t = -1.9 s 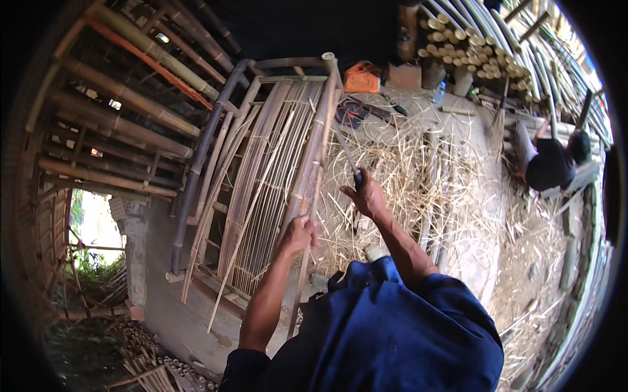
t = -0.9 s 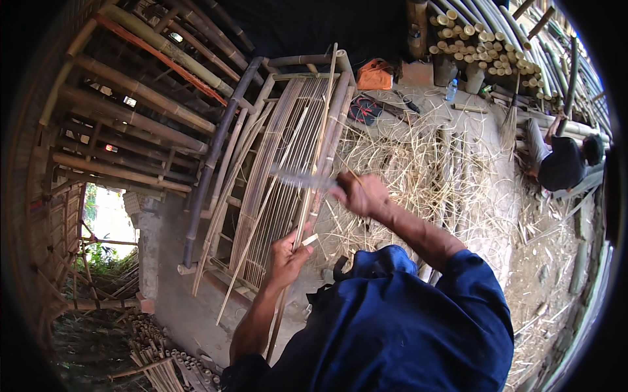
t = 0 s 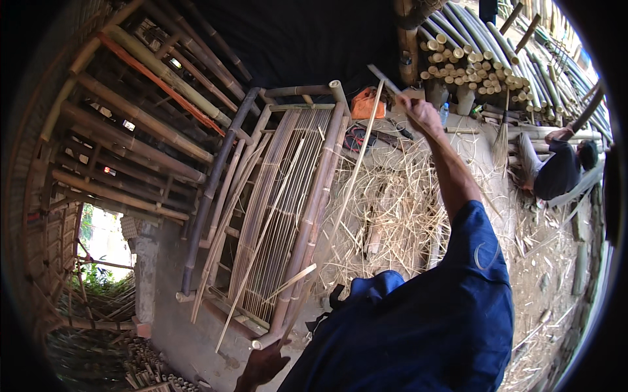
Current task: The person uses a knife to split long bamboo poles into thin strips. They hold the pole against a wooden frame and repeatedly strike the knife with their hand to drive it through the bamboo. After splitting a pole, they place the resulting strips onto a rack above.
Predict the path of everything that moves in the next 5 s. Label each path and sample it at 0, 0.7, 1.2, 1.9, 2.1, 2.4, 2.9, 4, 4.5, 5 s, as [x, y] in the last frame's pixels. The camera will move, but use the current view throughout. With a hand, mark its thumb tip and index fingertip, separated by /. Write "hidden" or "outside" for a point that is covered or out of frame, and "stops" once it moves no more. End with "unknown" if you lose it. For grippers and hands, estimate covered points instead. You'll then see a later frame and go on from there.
large knife with black handle: [391, 86] [287, 237] [305, 188] [313, 170] [348, 114] [402, 73] [286, 225] [392, 71] [280, 249] [316, 127]
long bamboo strip: [332, 240] [291, 226] [290, 226] [299, 226] [309, 226] [331, 211] [287, 210] [333, 210] [284, 226] [289, 230]
left hand: [286, 355]/[285, 337] [313, 238]/[299, 218] [311, 259]/[299, 236] [305, 303]/[288, 266] [296, 337]/[281, 299] [281, 365]/[269, 338] [297, 218]/[288, 207] [277, 359]/[272, 331] [296, 265]/[288, 248] [286, 332]/[276, 306]
right hand: [410, 96]/[419, 111] [315, 235]/[329, 231] [317, 207]/[331, 206] [329, 179]/[345, 184] [359, 126]/[368, 139] [405, 85]/[411, 103] [311, 232]/[326, 227] [409, 88]/[413, 101] [307, 244]/[319, 227] [337, 137]/[352, 139]

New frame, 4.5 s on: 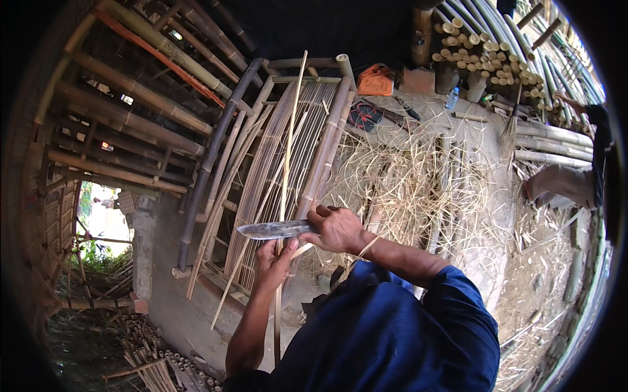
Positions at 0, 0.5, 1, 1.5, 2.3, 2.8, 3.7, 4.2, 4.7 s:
large knife with black handle: [278, 229] [319, 102] [328, 119] [347, 87] [311, 181] [296, 157] [307, 156] [341, 144] [308, 186]
long bamboo strip: [283, 206] [287, 210] [285, 220] [309, 199] [283, 217] [294, 199] [296, 210] [326, 207] [304, 201]
left hand: [294, 247]/[287, 228] [282, 317]/[273, 289] [276, 308]/[285, 304] [278, 329]/[279, 331] [276, 247]/[272, 230] [296, 238]/[300, 226] [304, 259]/[295, 241] [294, 287]/[301, 278] [306, 225]/[313, 218]
right hand: [306, 225]/[319, 207] [341, 113]/[357, 116] [349, 128]/[365, 131] [370, 101]/[382, 110] [291, 201]/[294, 212] [308, 180]/[328, 181] [320, 168]/[341, 177] [332, 161]/[334, 171] [323, 195]/[341, 181]

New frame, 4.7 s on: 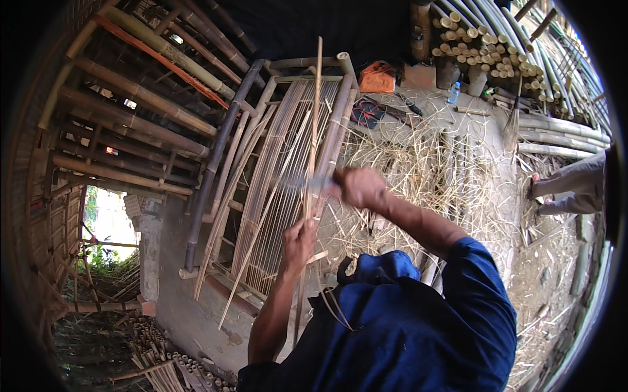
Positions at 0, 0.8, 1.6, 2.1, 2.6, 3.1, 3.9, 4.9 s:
large knife with black handle: [312, 181] [361, 100] [345, 178] [318, 192] [300, 218] [390, 107] [317, 175] [361, 105]
long bamboo strip: [309, 196] [324, 202] [333, 208] [317, 199] [311, 198] [336, 208] [318, 195] [320, 200]
left hand: [312, 219]/[318, 213] [294, 308]/[295, 294] [306, 250]/[318, 258] [329, 225]/[325, 212] [326, 225]/[319, 211] [306, 303]/[299, 273] [314, 213]/[315, 203] [294, 282]/[299, 270]
right hand: [327, 189]/[345, 175] [374, 109]/[391, 123] [335, 198]/[336, 202] [336, 201]/[352, 199] [324, 221]/[339, 215] [386, 116]/[385, 134] [338, 186]/[352, 179] [374, 118]/[382, 129]

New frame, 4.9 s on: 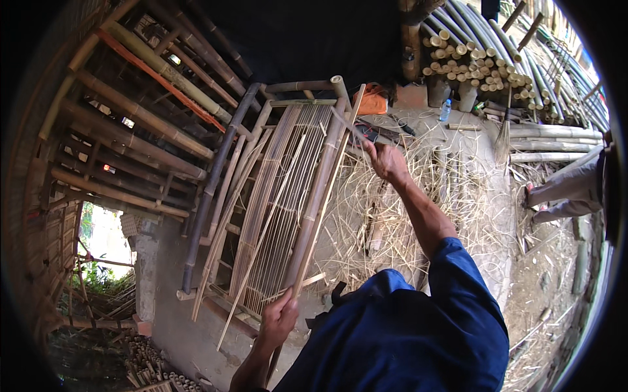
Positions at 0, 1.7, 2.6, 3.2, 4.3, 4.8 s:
large knife with black handle: [353, 130] [318, 191] [314, 192] [329, 176] [392, 120] [375, 136]
long bamboo strip: [317, 223] [314, 225] [316, 218] [317, 229] [335, 225] [317, 245]
left hand: [294, 303]/[298, 291] [316, 276]/[313, 257] [314, 243]/[319, 233] [307, 282]/[310, 270] [287, 332]/[285, 315] [299, 305]/[298, 291]
right hand: [366, 143]/[375, 152] [331, 202]/[351, 203] [323, 207]/[342, 211] [342, 185]/[358, 185] [396, 134]/[411, 148] [384, 145]/[397, 161]

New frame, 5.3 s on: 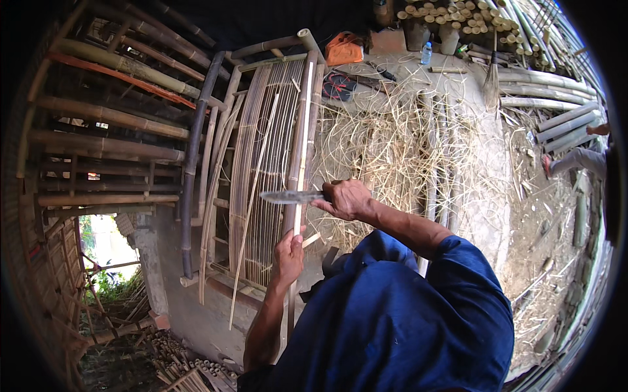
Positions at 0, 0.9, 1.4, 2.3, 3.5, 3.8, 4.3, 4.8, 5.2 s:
large knife with black handle: [296, 197] [318, 173] [356, 171] [375, 120] [240, 150] [241, 133] [241, 132] [251, 164] [240, 194]
long bamboo strip: [298, 206] [295, 195] [129, 265] [290, 224] [228, 178] [227, 159] [227, 157] [314, 184] [314, 184]
left hand: [299, 235]/[306, 229] [293, 249]/[292, 239] [125, 254]/[118, 241] [188, 291]/[173, 298] [223, 293]/[227, 297] [215, 278]/[218, 282] [212, 267]/[215, 272] [228, 248]/[226, 251] [229, 259]/[225, 265]
right hand: [316, 192]/[335, 190] [322, 189]/[333, 191] [341, 195]/[346, 193] [348, 135]/[353, 121] [231, 152]/[236, 156] [232, 140]/[234, 145] [231, 139]/[233, 143] [249, 173]/[255, 171] [242, 192]/[239, 189]

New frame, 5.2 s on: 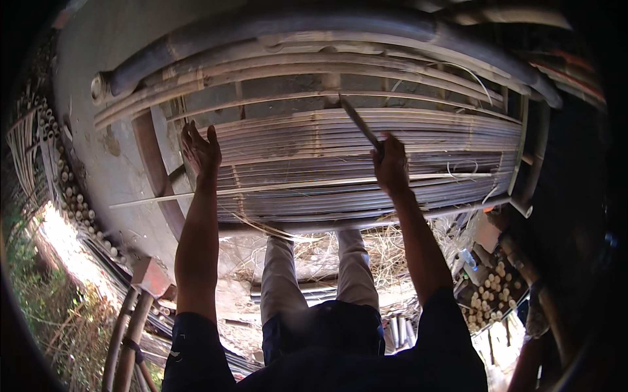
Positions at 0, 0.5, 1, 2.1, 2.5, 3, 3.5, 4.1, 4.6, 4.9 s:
large knife with black handle: [363, 127] [338, 104] [354, 108] [394, 134] [367, 154] [363, 153] [367, 150] stops
long bamboo strip: [329, 94] [291, 112] [293, 121] [347, 118] stops
left hand: [213, 128]/[194, 121] [235, 119]/[217, 106] [244, 126]/[230, 118] [246, 124]/[219, 109] [192, 117]/[185, 120] [188, 121]/[185, 119] [180, 116]/[169, 116] [402, 105]/[394, 95] [446, 125]/[435, 105] [448, 118]/[432, 113]
right hand: [375, 154]/[381, 146] [365, 118]/[368, 108] [378, 126]/[385, 117] [405, 168]/[410, 151] [397, 177]/[396, 153] [388, 168]/[398, 144] [383, 110]/[397, 106] [378, 113]/[383, 99] [503, 132]/[512, 128] [502, 117]/[504, 117]

